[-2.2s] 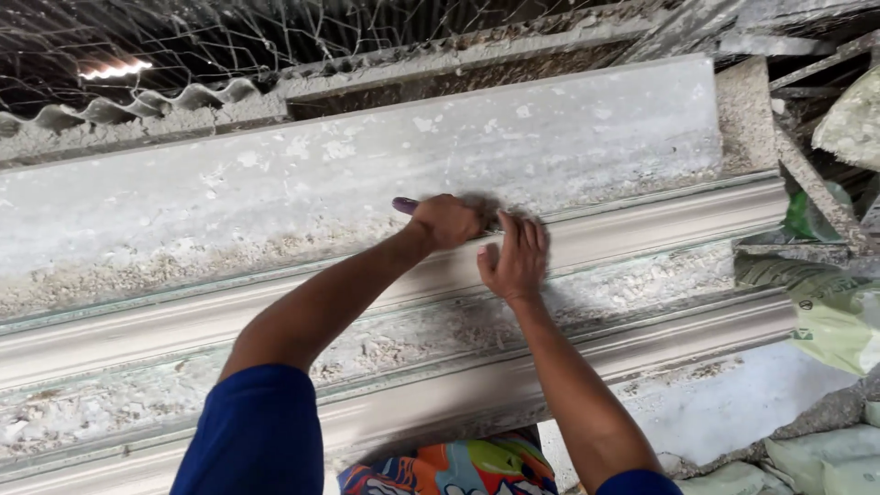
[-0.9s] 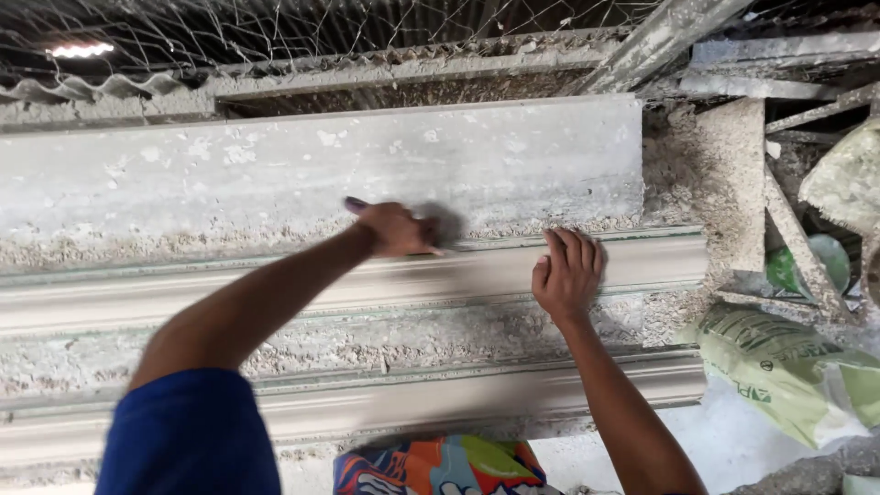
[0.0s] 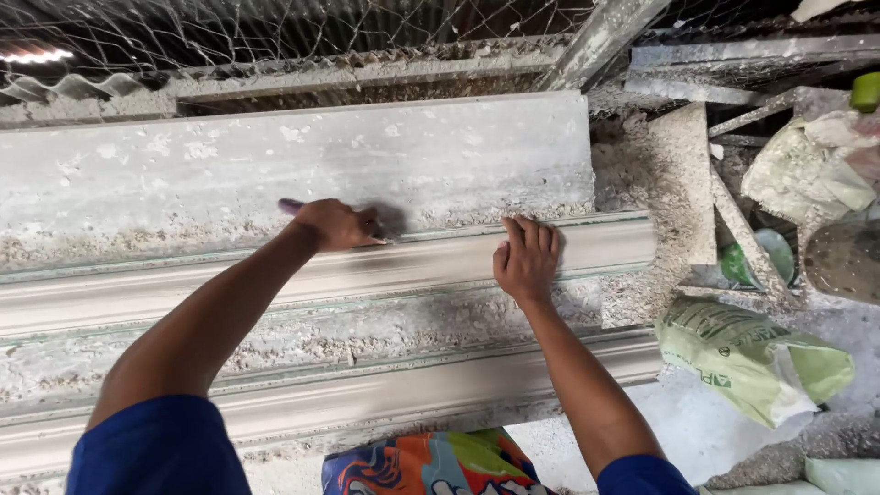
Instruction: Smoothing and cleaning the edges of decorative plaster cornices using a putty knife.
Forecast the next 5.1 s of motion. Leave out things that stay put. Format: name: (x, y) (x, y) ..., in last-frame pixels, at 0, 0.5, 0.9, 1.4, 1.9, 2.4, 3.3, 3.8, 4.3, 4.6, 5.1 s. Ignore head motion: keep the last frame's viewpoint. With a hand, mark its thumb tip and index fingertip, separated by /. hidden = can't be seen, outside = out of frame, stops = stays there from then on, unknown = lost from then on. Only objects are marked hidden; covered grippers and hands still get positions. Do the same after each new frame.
putty knife with purple handle: (338, 221) (387, 214) (454, 221) (489, 230) (518, 233) (553, 236) (585, 227) (576, 232) (510, 199) (386, 260) (264, 389)
left hand: (359, 234)/(372, 232) (412, 223)/(418, 225) (472, 235)/(460, 240) (502, 245)/(489, 250) (527, 281)/(527, 244) (568, 241)/(559, 248) (598, 235)/(584, 234) (590, 236)/(581, 240) (528, 189)/(502, 183) (398, 266)/(385, 261) (263, 405)/(275, 395)
right hand: (502, 242)/(502, 217) (508, 242)/(506, 220) (520, 252)/(528, 225) (586, 286)/(607, 262) (587, 293)/(608, 266) (588, 300)/(608, 271) (585, 295)/(606, 268) (579, 295)/(600, 267) (575, 297)/(596, 268) (571, 279)/(596, 253) (442, 301)/(429, 288)

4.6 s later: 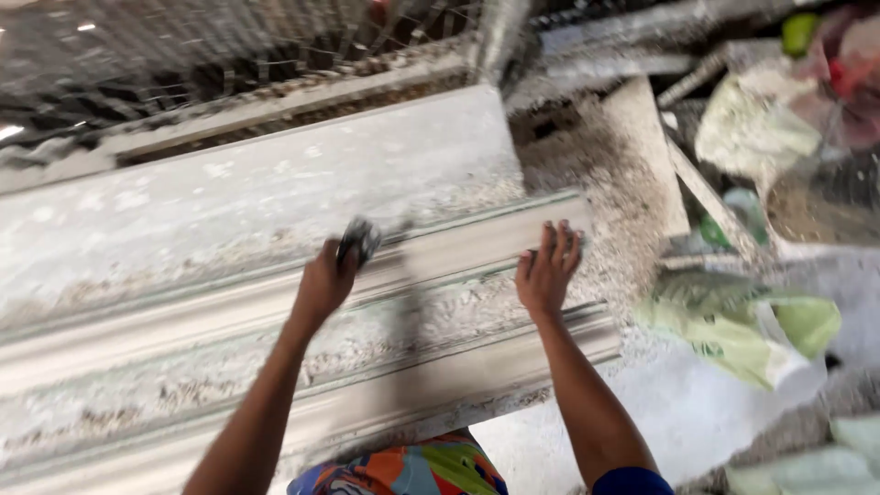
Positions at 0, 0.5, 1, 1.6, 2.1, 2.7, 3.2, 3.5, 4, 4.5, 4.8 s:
putty knife with purple handle: (349, 249) (242, 366) outside outside outside outside outside outside outside outside outside
left hand: (359, 253)/(351, 251) (241, 380)/(253, 373) outside outside outside outside outside outside outside outside outside
right hand: (524, 251)/(544, 223) (401, 280)/(391, 270) (91, 478)/(82, 476) outside outside outside outside outside outside outside outside

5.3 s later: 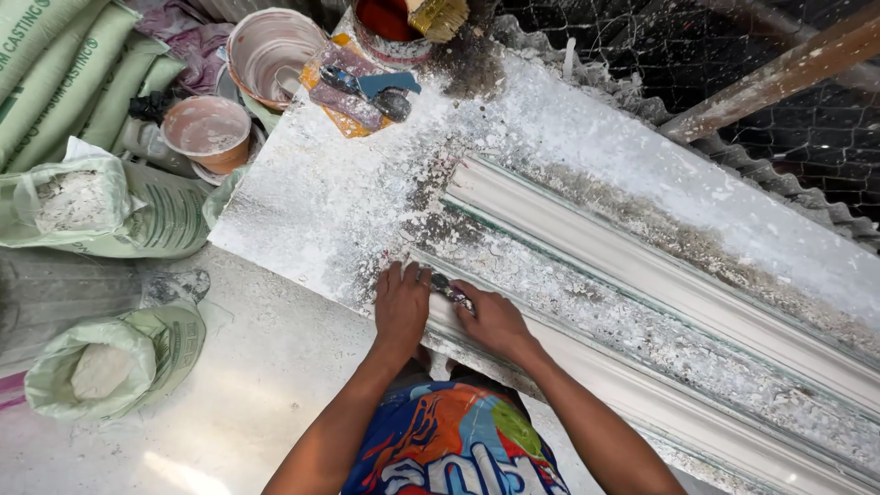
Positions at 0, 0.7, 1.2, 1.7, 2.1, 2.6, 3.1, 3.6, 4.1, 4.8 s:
left hand: (430, 285)/(429, 271) (430, 277)/(428, 270) (423, 274)/(424, 272) (423, 276)/(423, 275) (428, 276)/(425, 278) (420, 280)/(419, 279) (420, 283)/(421, 280) (425, 286)/(425, 287) (411, 276)/(410, 278) (412, 282)/(416, 279)
right hand: (461, 310)/(455, 287) (461, 306)/(460, 283) (457, 303)/(453, 281) (457, 305)/(455, 283) (459, 308)/(457, 285) (454, 308)/(451, 285) (454, 309)/(453, 287) (457, 310)/(454, 289) (444, 306)/(441, 283) (441, 310)/(439, 287)

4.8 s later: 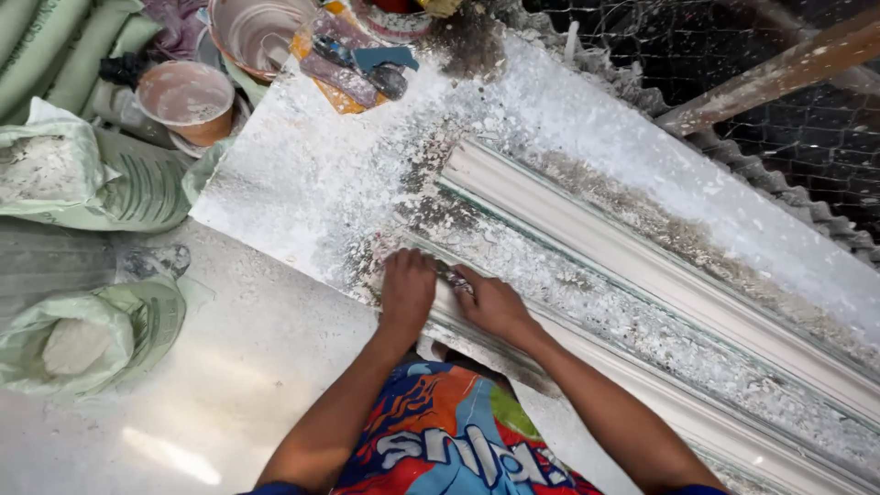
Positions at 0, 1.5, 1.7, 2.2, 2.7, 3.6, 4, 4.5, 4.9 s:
putty knife with purple handle: (450, 276) (461, 264) (459, 262) (436, 266) (480, 285) (358, 221) (345, 215) (360, 220) (362, 221)
left hand: (418, 267)/(422, 264) (426, 269)/(403, 242) (425, 269)/(403, 242) (424, 275)/(402, 244) (461, 293)/(450, 270) (350, 240)/(353, 230) (325, 217)/(340, 207) (339, 220)/(356, 217) (349, 230)/(372, 225)
right hand: (451, 295)/(448, 273) (464, 271)/(457, 265) (459, 267)/(452, 262) (446, 288)/(443, 280) (484, 301)/(469, 290) (466, 293)/(506, 295) (496, 291)/(524, 295) (497, 304)/(524, 298) (495, 304)/(522, 299)

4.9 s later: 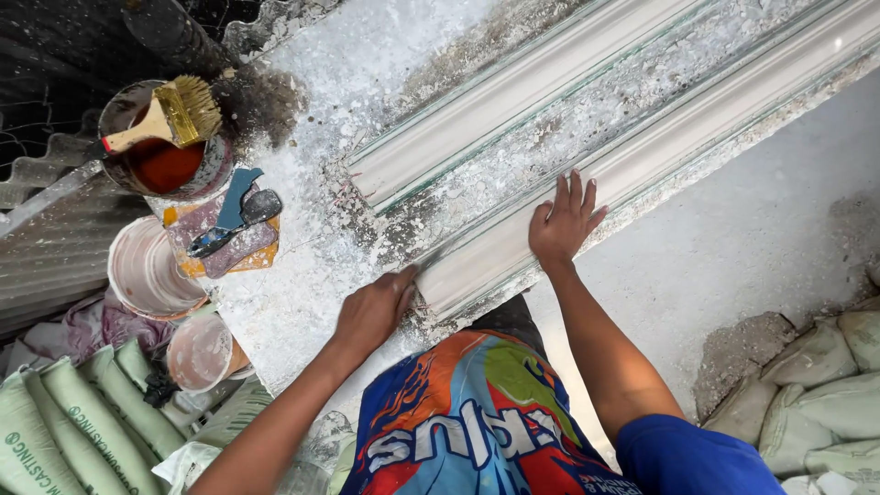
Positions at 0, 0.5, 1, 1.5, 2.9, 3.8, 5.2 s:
putty knife with purple handle: (404, 278) (393, 293) (422, 280) (449, 262) (425, 279) (465, 255) (400, 278)
left hand: (406, 294)/(412, 271) (376, 308)/(387, 282) (393, 297)/(410, 273) (421, 278)/(437, 257) (407, 296)/(419, 272) (442, 268)/(453, 253) (405, 288)/(395, 280)

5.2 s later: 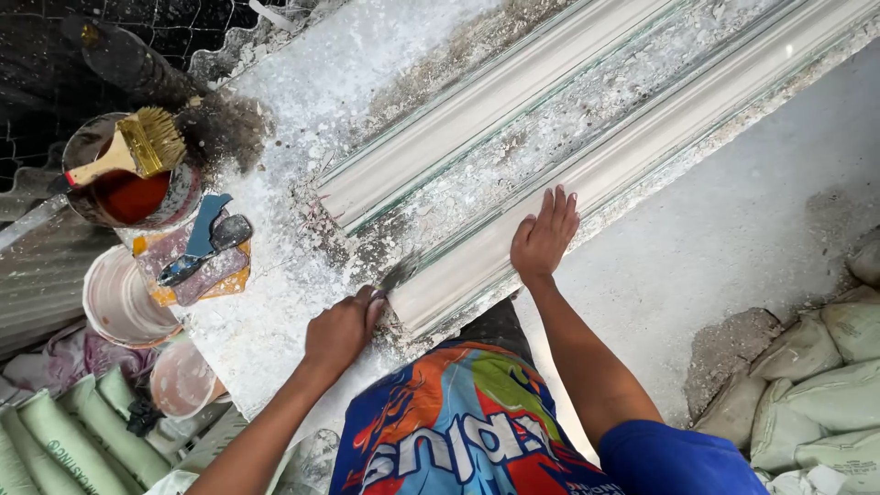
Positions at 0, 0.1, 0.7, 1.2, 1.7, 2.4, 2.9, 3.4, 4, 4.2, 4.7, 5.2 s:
putty knife with purple handle: (380, 293) (408, 272) (401, 271) (381, 282) (485, 220) (462, 237) (478, 228) (497, 217) (483, 230) (428, 277) (465, 248) (467, 245)
left hand: (384, 303)/(375, 295) (410, 285)/(402, 286) (404, 282)/(399, 272) (386, 293)/(380, 285) (482, 234)/(473, 223) (453, 262)/(463, 242) (475, 249)/(480, 232) (493, 235)/(499, 218) (478, 243)/(491, 225) (403, 305)/(417, 276) (453, 257)/(459, 243) (454, 257)/(460, 242)
right hand: (530, 218)/(547, 191) (530, 218)/(547, 192) (527, 219)/(545, 192) (526, 222)/(544, 194) (527, 224)/(545, 196) (526, 229)/(545, 200) (525, 229)/(544, 201) (524, 229)/(542, 202) (524, 227)/(542, 199) (523, 226)/(541, 197) (518, 227)/(545, 197) (512, 230)/(549, 201)

